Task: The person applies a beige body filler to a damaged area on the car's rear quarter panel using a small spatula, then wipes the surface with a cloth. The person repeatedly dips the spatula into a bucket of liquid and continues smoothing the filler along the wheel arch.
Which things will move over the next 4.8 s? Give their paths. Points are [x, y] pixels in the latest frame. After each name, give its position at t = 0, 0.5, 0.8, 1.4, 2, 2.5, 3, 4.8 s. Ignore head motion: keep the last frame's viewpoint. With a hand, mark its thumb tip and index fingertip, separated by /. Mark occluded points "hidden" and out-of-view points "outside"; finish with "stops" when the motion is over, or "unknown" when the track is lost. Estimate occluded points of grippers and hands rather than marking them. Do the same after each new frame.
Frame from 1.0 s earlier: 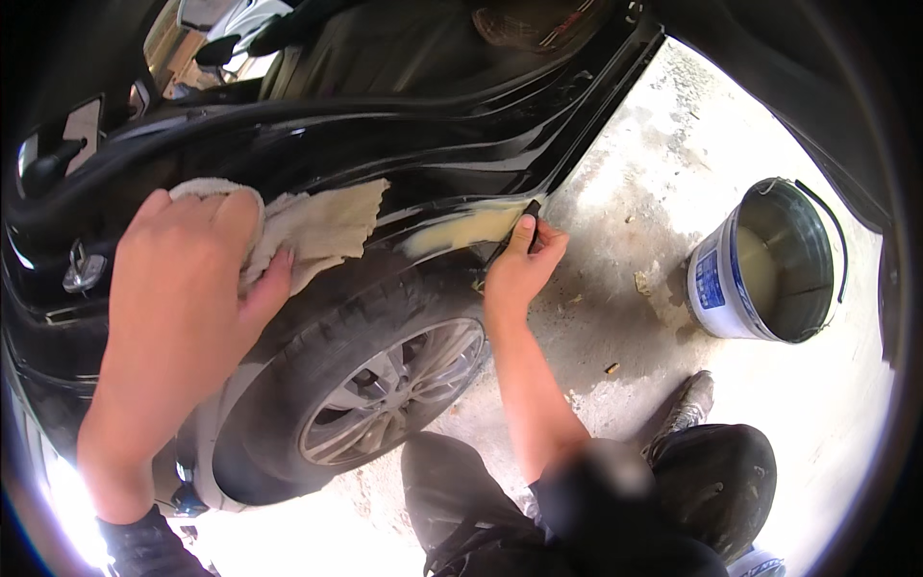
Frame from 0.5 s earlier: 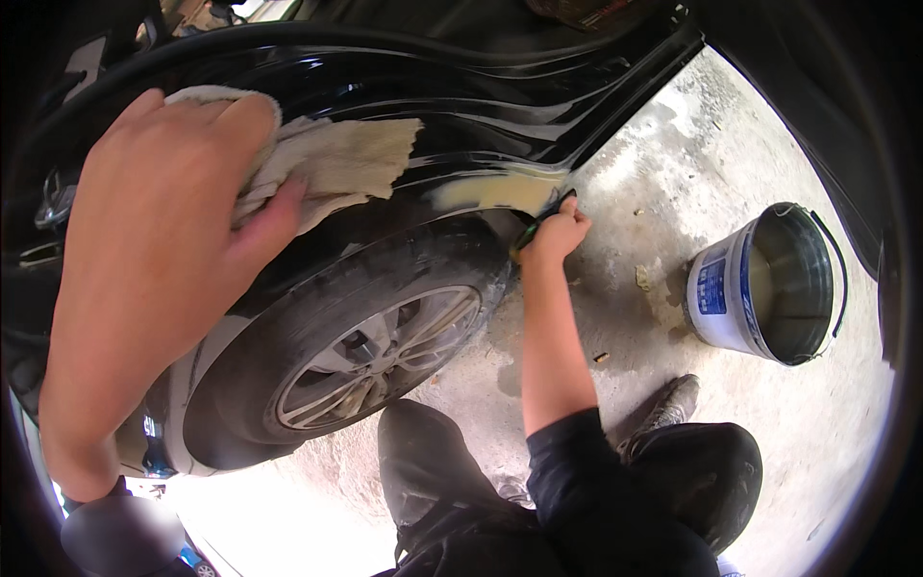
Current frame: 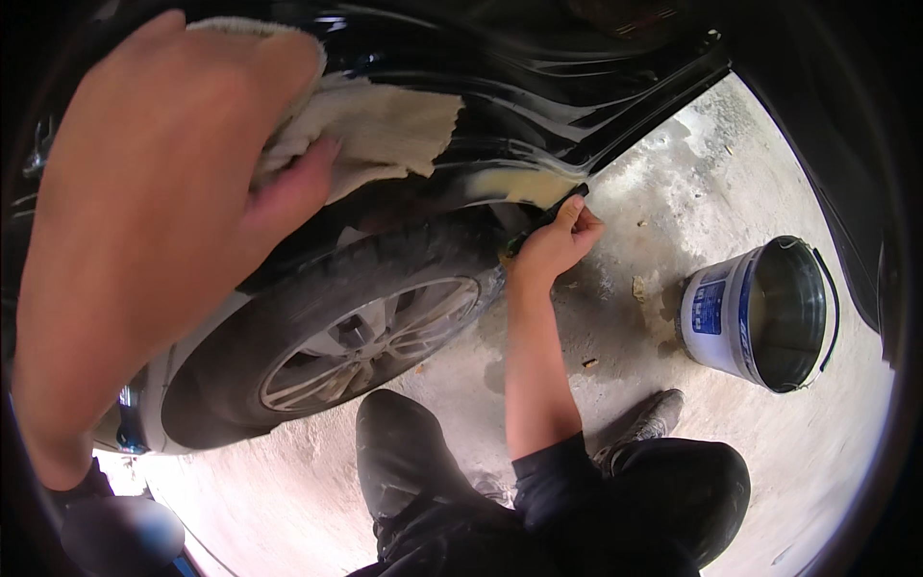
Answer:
small black spatula tool: [549, 215] [561, 206] [554, 200] [541, 212] [532, 223] [538, 202] [555, 211] [564, 213]
beige cloth rag: [353, 123] [357, 124] [362, 128] [354, 123] [328, 114] [332, 126] [355, 129] [368, 136]
left hand: [287, 132]/[258, 102] [278, 138]/[257, 110] [290, 133]/[262, 109] [291, 145]/[247, 124] [265, 145]/[216, 129] [268, 153]/[224, 135] [285, 151]/[242, 132] [287, 134]/[295, 74]
right hand: [584, 197]/[578, 203] [591, 185]/[581, 193] [578, 189]/[575, 198] [567, 198]/[559, 207] [572, 209]/[564, 210] [569, 190]/[567, 195] [578, 203]/[569, 205] [590, 200]/[582, 203]

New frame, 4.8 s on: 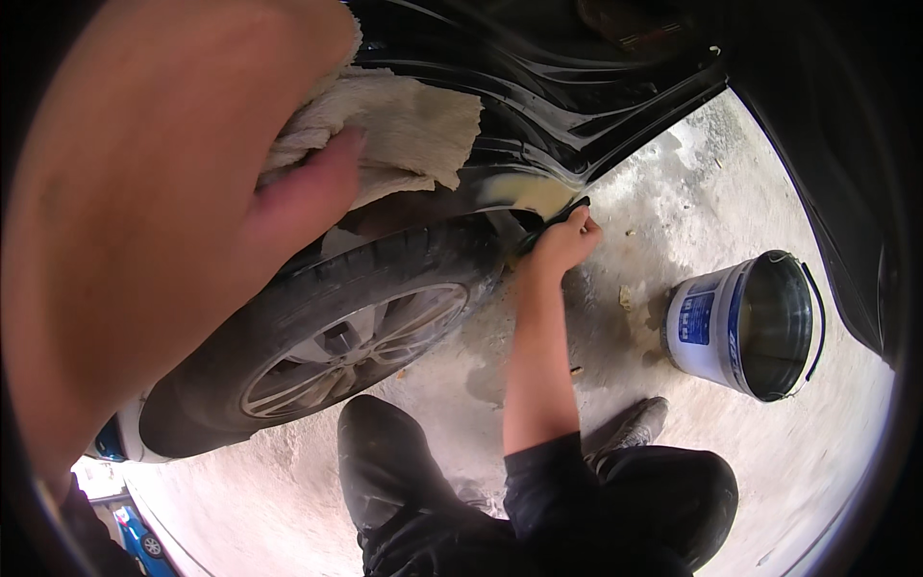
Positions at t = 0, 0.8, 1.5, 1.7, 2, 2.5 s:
small black spatula tool: [555, 221] [551, 223] [556, 218] [557, 213] [534, 194] [545, 202]
left hand: [288, 119]/[307, 49] [283, 126]/[284, 70] [310, 113]/[286, 72] [304, 122]/[284, 82] [293, 135]/[267, 97] [289, 137]/[264, 97]
right hand: [583, 209]/[573, 212] [578, 211]/[570, 214] [578, 204]/[571, 207] [579, 202]/[575, 205] [557, 193]/[564, 194] [568, 169]/[577, 172]

